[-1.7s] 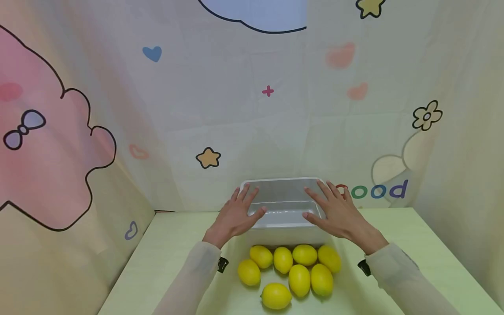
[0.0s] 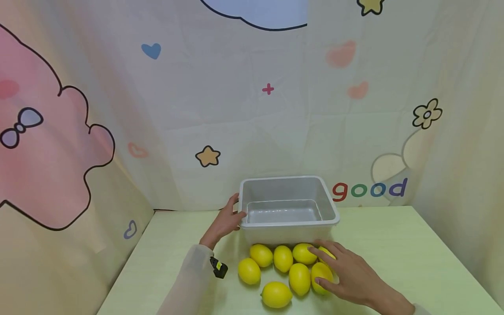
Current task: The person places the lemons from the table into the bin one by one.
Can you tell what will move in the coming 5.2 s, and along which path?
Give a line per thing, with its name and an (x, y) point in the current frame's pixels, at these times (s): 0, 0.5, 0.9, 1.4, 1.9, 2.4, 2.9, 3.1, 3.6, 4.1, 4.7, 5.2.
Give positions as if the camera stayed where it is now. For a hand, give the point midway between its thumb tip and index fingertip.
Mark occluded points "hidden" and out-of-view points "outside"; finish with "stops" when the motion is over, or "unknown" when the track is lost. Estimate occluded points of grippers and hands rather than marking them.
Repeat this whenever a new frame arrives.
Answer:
yellow lemon: (321, 278) (321, 278) (321, 278) (323, 281) (324, 283) (325, 286) (327, 280) (328, 272) (325, 250) (323, 236) (318, 215) (318, 203)
right hand: (310, 257) (310, 268) (309, 273) (313, 279) (313, 282) (312, 284) (315, 276) (315, 268) (312, 246) (311, 232) (307, 214) (308, 202)

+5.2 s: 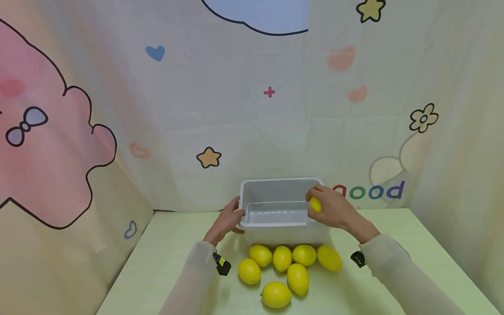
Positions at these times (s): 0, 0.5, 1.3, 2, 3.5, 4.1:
yellow lemon: (317, 204) (316, 193) (309, 185) (310, 187) (299, 218) hidden
right hand: (307, 203) (307, 195) (301, 187) (301, 189) (299, 193) (295, 189)

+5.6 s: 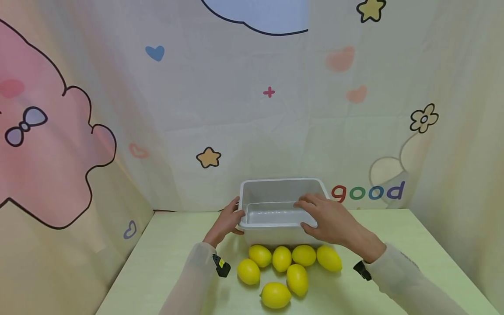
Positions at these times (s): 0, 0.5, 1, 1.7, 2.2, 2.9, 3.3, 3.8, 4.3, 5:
right hand: (298, 212) (303, 232) (312, 245) (320, 251) (321, 252) (317, 256) (317, 257) (320, 260) (318, 260) (316, 254)

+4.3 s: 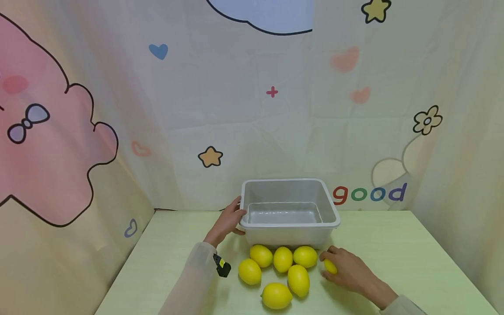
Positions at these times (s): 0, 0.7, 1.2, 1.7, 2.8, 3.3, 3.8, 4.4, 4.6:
yellow lemon: (332, 265) (333, 260) (330, 250) (328, 235) (322, 206) (317, 194) (315, 186) (312, 179) (312, 179)
right hand: (320, 260) (317, 255) (314, 244) (313, 229) (309, 202) (305, 192) (304, 185) (303, 180) (302, 181)

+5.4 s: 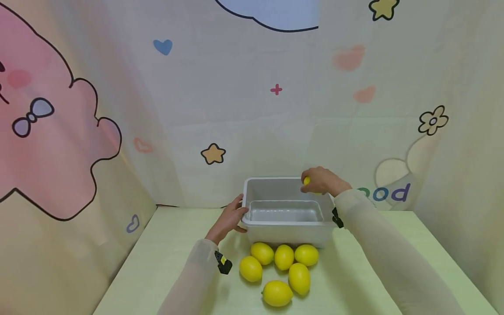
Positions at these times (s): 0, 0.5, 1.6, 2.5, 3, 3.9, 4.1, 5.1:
yellow lemon: (310, 182) (315, 190) (274, 213) stops
right hand: (302, 185) (301, 193) (305, 194) (306, 187) (308, 191) (301, 216) (300, 222) (294, 256)

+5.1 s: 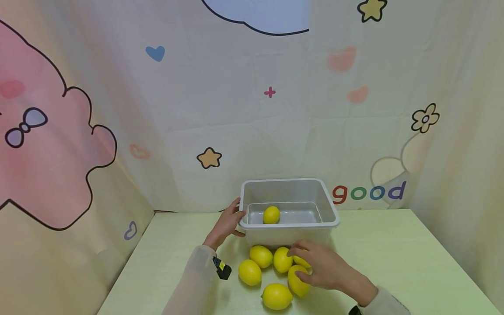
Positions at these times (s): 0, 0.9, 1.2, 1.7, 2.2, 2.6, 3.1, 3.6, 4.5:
yellow lemon: (298, 281) (298, 281) (300, 284) (302, 286) (301, 287) (302, 287) (303, 289) (306, 281) (308, 250)
right hand: (292, 258) (291, 276) (290, 282) (292, 285) (291, 284) (291, 286) (290, 286) (296, 276) (297, 247)

